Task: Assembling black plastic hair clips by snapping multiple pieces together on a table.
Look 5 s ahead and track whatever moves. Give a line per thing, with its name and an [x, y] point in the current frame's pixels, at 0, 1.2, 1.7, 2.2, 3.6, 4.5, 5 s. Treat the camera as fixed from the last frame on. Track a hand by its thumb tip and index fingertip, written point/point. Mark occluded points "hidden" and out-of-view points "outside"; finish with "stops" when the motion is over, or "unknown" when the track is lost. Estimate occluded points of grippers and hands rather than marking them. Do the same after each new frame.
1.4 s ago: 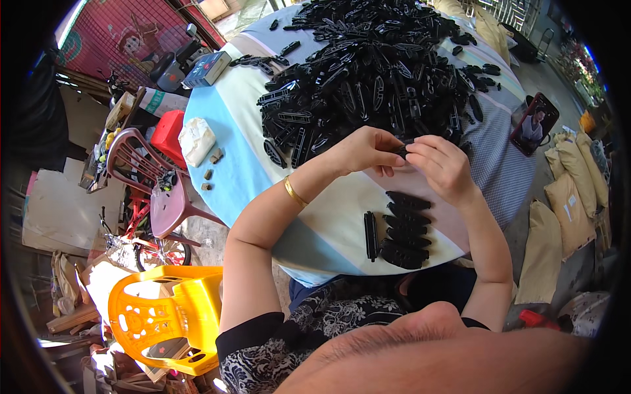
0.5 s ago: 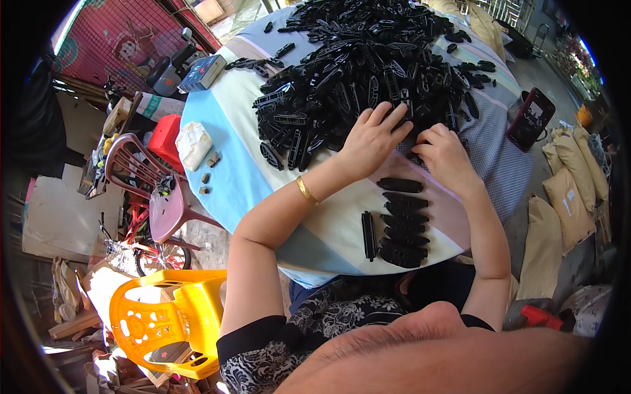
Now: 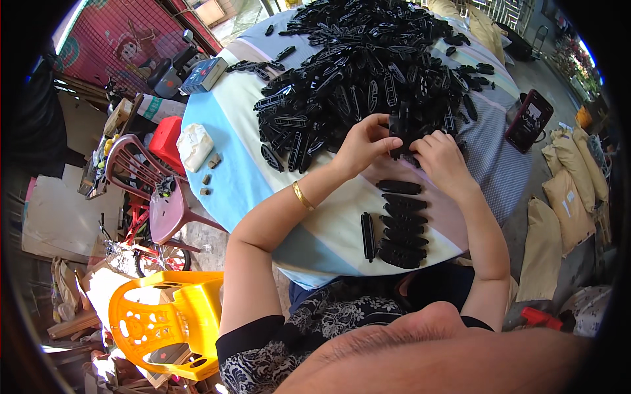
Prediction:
black plastic hair clip: [396, 132] [406, 146] [396, 175] [374, 183] stops
black plastic hair clip: hidden hidden [413, 147] [398, 142] [392, 155] [409, 154] [436, 217]
left hand: [397, 142]/[392, 129] [404, 155]/[406, 137] [399, 184]/[395, 171] [396, 148]/[397, 132] [393, 138]/[399, 151] [397, 171]/[405, 153] [400, 163]/[403, 144]
right hand: [419, 155]/[418, 150] [408, 160]/[409, 142] [426, 151]/[423, 136] [418, 167]/[423, 154] [416, 161]/[409, 156] [413, 163]/[412, 143] [428, 142]/[428, 131]

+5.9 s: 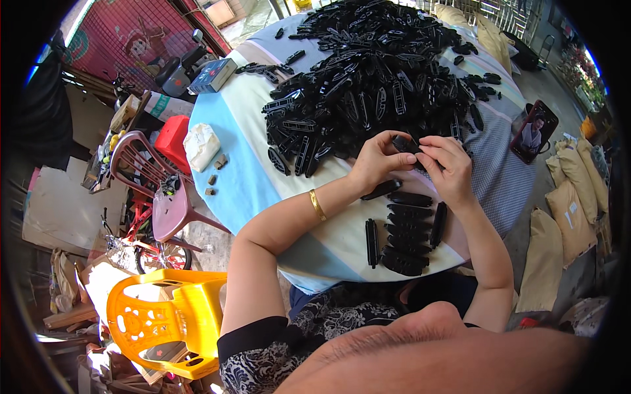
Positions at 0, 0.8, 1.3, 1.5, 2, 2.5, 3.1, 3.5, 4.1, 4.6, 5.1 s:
black plastic hair clip: [408, 149] [403, 167] [409, 163] [413, 164] [412, 183] [418, 222] stops
black plastic hair clip: hidden hidden hidden hidden hidden hidden [410, 169] [413, 168] [407, 156] [412, 162] [414, 211]
left hand: [412, 156]/[408, 138] [407, 160]/[412, 164] [400, 177]/[410, 158] [401, 178]/[412, 155] [406, 192]/[418, 177] [420, 181]/[420, 169] [410, 175]/[409, 160] [411, 177]/[409, 160] [409, 162]/[406, 148] [409, 171]/[408, 155] [415, 180]/[424, 163]
right hand: [422, 155]/[424, 148] [421, 167]/[418, 158] [413, 175]/[412, 148] [412, 177]/[410, 153] [450, 150]/[447, 132] [444, 153]/[446, 142] [434, 150]/[437, 142] [426, 151]/[424, 139] [421, 160]/[419, 153] [415, 174]/[414, 156] [444, 149]/[443, 137]

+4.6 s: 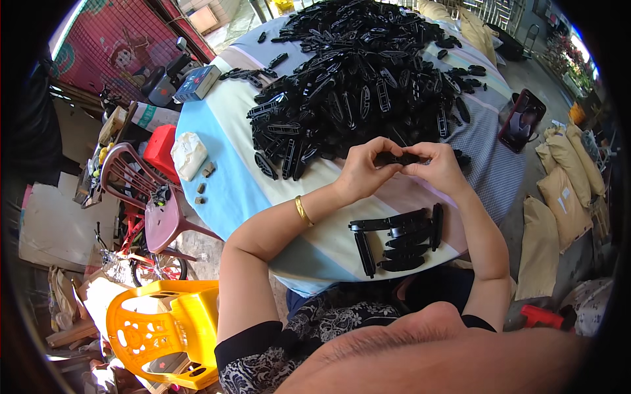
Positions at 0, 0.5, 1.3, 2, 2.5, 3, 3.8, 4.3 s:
black plastic hair clip: [398, 159] [402, 208] stops
black plastic hair clip: hidden hidden [403, 152] [396, 150] [391, 163] [400, 154] [405, 202] [396, 200]
black plastic hair clip: hidden hidden hidden hidden hidden hidden [437, 158] [408, 161]
black plastic hair clip: hidden hidden hidden hidden hidden hidden [436, 170] [413, 172]
left hand: [395, 167]/[394, 152] [402, 176]/[411, 158] [398, 156]/[401, 140] [385, 135]/[398, 137] [395, 147]/[400, 157] [393, 165]/[399, 148] [413, 198]/[411, 191] [400, 185]/[403, 169]
right hand: [402, 170]/[400, 152] [430, 144]/[428, 131] [413, 148]/[419, 136] [417, 147]/[415, 144] [411, 164]/[406, 157] [404, 164]/[403, 147] [440, 155]/[446, 149] [452, 123]/[454, 117]

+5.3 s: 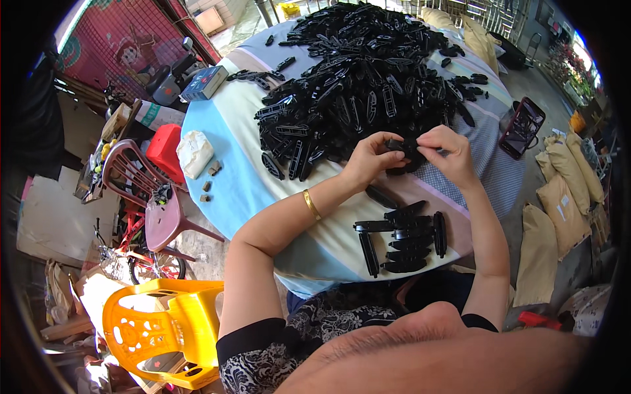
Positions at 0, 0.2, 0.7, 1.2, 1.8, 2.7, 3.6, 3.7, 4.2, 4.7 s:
black plastic hair clip: [404, 147] [402, 146] [395, 145] [405, 151] [429, 200] stops
black plastic hair clip: [402, 169] [402, 169] [402, 169] [402, 169] [406, 166] [407, 149] [397, 162] [397, 161] [409, 156] [412, 198]
left hand: [399, 155]/[401, 140] [397, 154]/[398, 139] [396, 149]/[394, 136] [401, 161]/[403, 146] [397, 176]/[400, 157] [401, 155]/[406, 145] [396, 144]/[403, 160] [399, 147]/[402, 162] [399, 170]/[403, 153] [407, 193]/[411, 177]
right hand: [422, 148]/[422, 142] [418, 151]/[418, 147] [411, 159]/[411, 148] [410, 163]/[408, 152] [452, 134]/[455, 132] [422, 152]/[421, 148] [417, 159]/[411, 155] [418, 160]/[412, 156] [407, 166]/[408, 149] [423, 144]/[423, 134]

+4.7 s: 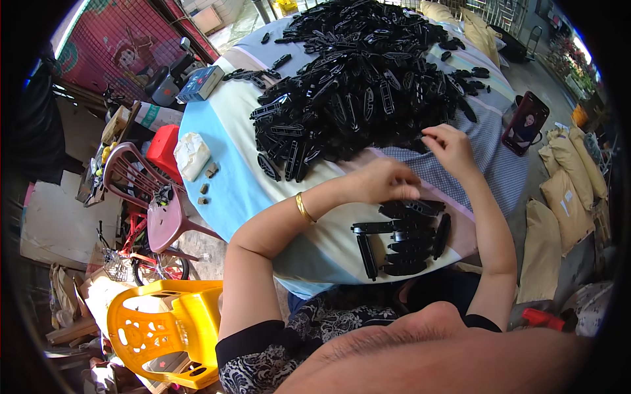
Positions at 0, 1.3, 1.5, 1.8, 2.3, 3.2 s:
black plastic hair clip: hidden [399, 144] [399, 147] [394, 148] [402, 155] [422, 192]
left hand: [408, 192]/[411, 175] [398, 152]/[395, 134] [398, 155]/[396, 138] [392, 136]/[398, 138] [398, 158]/[396, 159] [380, 156]/[380, 144]
right hand: [424, 141]/[423, 131] [414, 154]/[415, 148] [415, 156]/[417, 151] [417, 153]/[419, 147] [412, 166]/[408, 154] [420, 151]/[421, 139]

